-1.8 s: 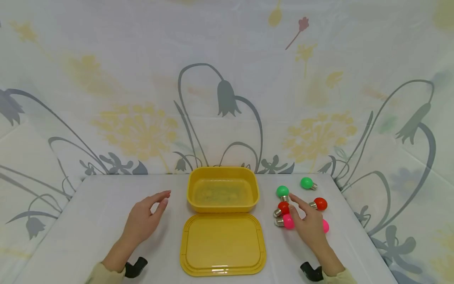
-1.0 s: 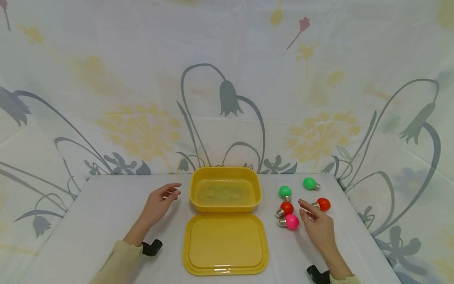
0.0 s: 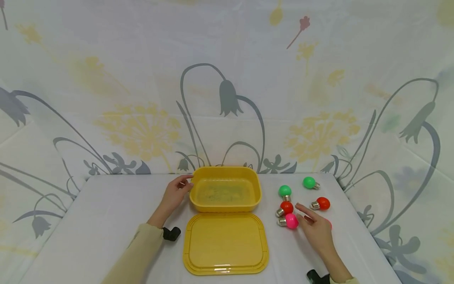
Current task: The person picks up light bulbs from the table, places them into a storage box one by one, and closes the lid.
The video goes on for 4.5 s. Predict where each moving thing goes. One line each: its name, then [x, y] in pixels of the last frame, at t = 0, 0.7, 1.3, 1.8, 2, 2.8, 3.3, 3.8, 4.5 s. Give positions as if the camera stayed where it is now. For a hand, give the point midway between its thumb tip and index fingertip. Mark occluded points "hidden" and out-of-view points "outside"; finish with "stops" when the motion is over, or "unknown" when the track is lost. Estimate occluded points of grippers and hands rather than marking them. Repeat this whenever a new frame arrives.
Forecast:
pink light bulb: [289, 222] [289, 222] [289, 222] [289, 221] [289, 220] [290, 221] [289, 220] [286, 215] [281, 209]
right hand: [298, 209] [297, 209] [294, 212] [290, 216] [290, 218] [291, 219] [290, 219] [287, 214] [282, 207]

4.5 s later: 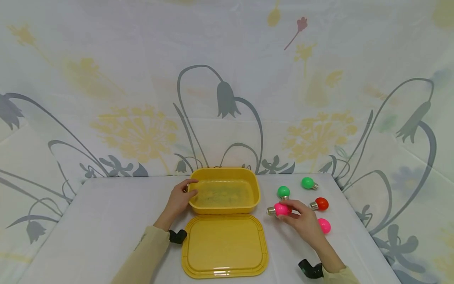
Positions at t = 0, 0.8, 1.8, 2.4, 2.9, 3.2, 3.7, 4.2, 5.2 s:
pink light bulb: [279, 210] [271, 204] [257, 193] [248, 182] [244, 177] [242, 174] [235, 172] [226, 172] [214, 173]
right hand: [280, 208] [273, 202] [259, 192] [250, 180] [246, 175] [243, 173] [236, 171] [229, 171] [217, 171]

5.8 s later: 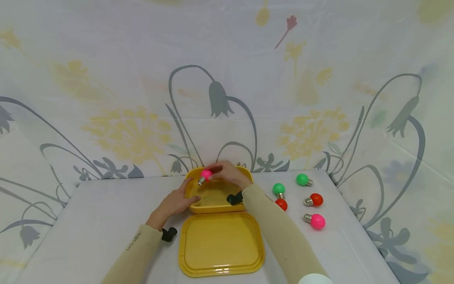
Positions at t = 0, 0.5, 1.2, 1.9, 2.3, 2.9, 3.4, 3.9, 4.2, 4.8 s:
pink light bulb: [205, 176] [204, 184] [203, 184] [197, 184] stops
right hand: [209, 174] [206, 180] [206, 181] [206, 179] [207, 174] [216, 167] [231, 166] [246, 169] [254, 173] [267, 182]

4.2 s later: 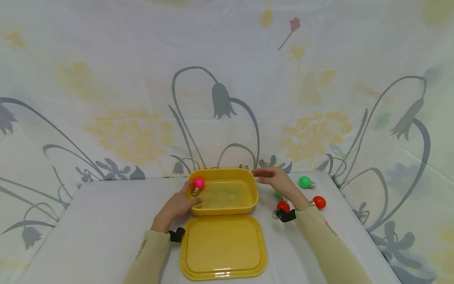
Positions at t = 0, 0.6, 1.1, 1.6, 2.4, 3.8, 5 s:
right hand: [256, 175] [270, 184] [278, 191] [284, 197] [287, 204] [283, 209] [282, 208]

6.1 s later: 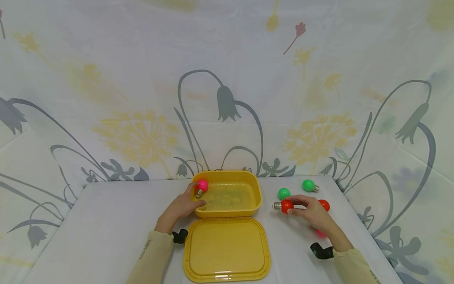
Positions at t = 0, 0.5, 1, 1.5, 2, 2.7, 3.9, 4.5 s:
red light bulb: [285, 206] [285, 202] [279, 197] [274, 193] [265, 189] [256, 185] [240, 182] [233, 180]
right hand: [287, 205] [287, 200] [282, 196] [276, 192] [269, 188] [259, 184] [242, 181] [237, 179]

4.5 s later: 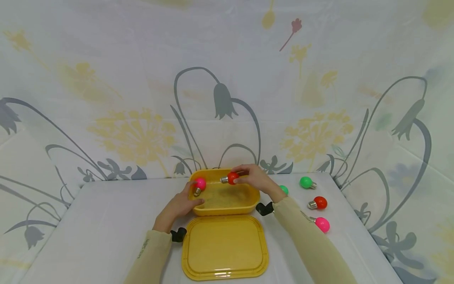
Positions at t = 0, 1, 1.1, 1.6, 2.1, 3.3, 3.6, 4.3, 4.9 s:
red light bulb: [231, 178] [223, 177] [223, 177] [220, 180] [220, 181] [217, 186] stops
right hand: [234, 177] [227, 174] [227, 175] [224, 177] [224, 179] [223, 181] [223, 181] [224, 173] [228, 170]

